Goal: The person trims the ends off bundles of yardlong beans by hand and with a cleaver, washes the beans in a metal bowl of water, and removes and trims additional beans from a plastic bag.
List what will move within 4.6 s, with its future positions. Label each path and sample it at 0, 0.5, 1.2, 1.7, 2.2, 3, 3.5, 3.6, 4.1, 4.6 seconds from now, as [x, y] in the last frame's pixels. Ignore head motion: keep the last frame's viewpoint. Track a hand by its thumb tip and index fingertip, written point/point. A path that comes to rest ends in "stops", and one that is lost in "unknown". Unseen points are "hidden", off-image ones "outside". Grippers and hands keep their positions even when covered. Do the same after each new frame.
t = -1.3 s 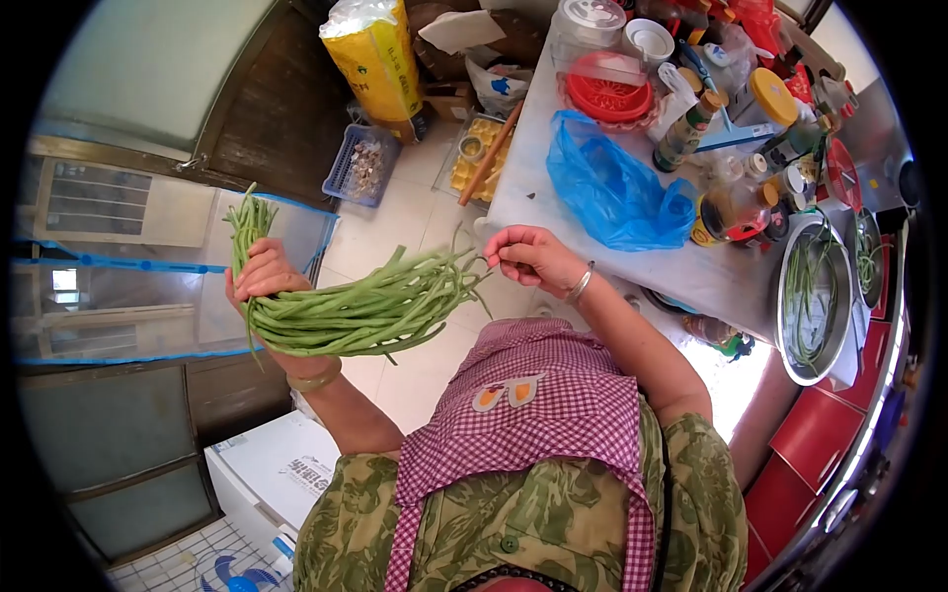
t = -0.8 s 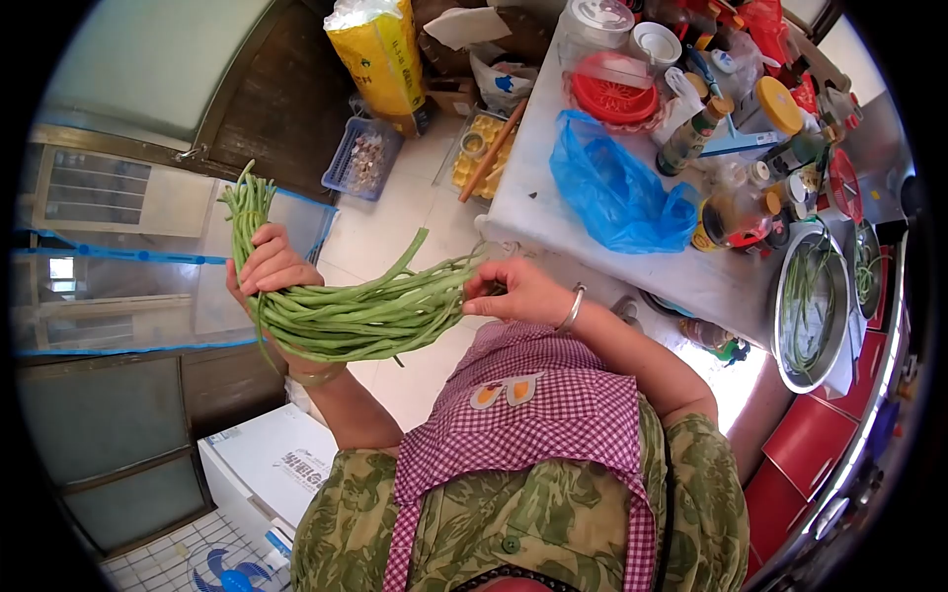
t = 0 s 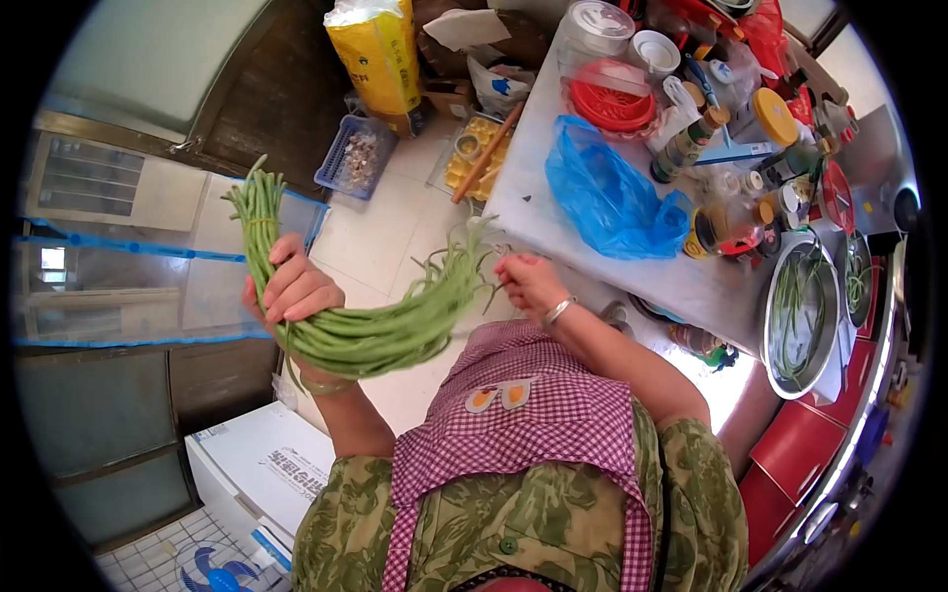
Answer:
bundle of green yardlong beans: [326, 334] [303, 357] [297, 350] [296, 337] [305, 328] [297, 340] [307, 313] [319, 298] [395, 336] [734, 426]
handful of bean end scraps: hidden hidden hidden hidden hidden hidden hidden hidden [531, 350] [692, 428]
left hand: [248, 278]/[270, 260] [219, 321]/[240, 297] [205, 311]/[219, 289] [212, 309]/[232, 285] [231, 294]/[247, 273] [233, 331]/[248, 304] [257, 317]/[274, 288] [272, 299]/[292, 269] [346, 336]/[378, 316] [734, 430]/[733, 423]
right hand: [500, 267]/[494, 271] [523, 283]/[516, 288] [506, 296]/[497, 300] [451, 316]/[450, 322] [485, 299]/[479, 299] [507, 282]/[496, 286] [444, 336]/[432, 339] [447, 339]/[435, 336] [523, 356]/[508, 347] [691, 426]/[692, 418]

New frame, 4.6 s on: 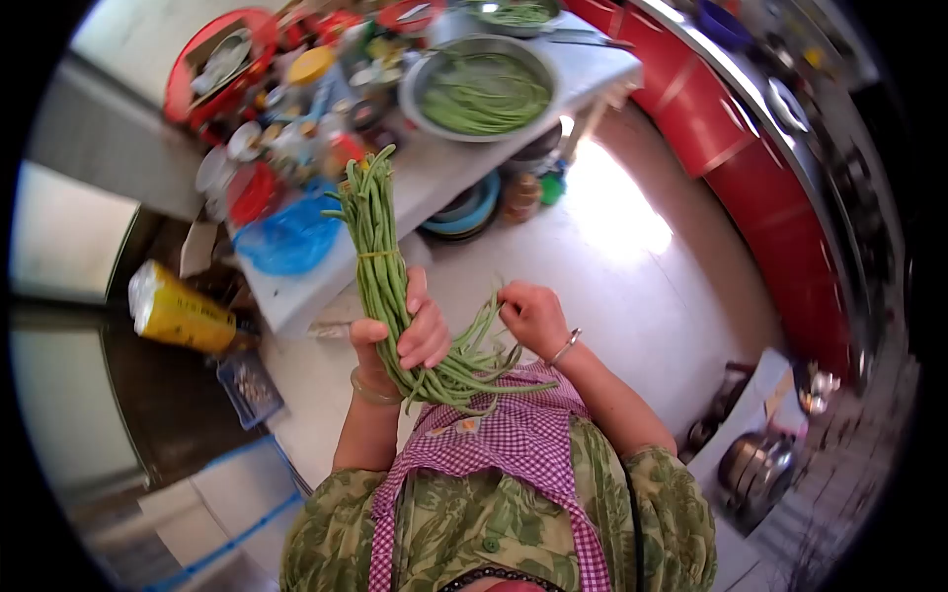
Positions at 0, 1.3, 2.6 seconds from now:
bundle of green yardlong beans: [393, 314] [779, 240] [838, 291]
handful of bean end scraps: [511, 303] [782, 334] [834, 351]
left hand: [379, 326]/[408, 305] [783, 191]/[789, 203] [844, 264]/[842, 268]
right hand: [503, 305]/[495, 298] [788, 324]/[785, 317] [837, 344]/[837, 345]

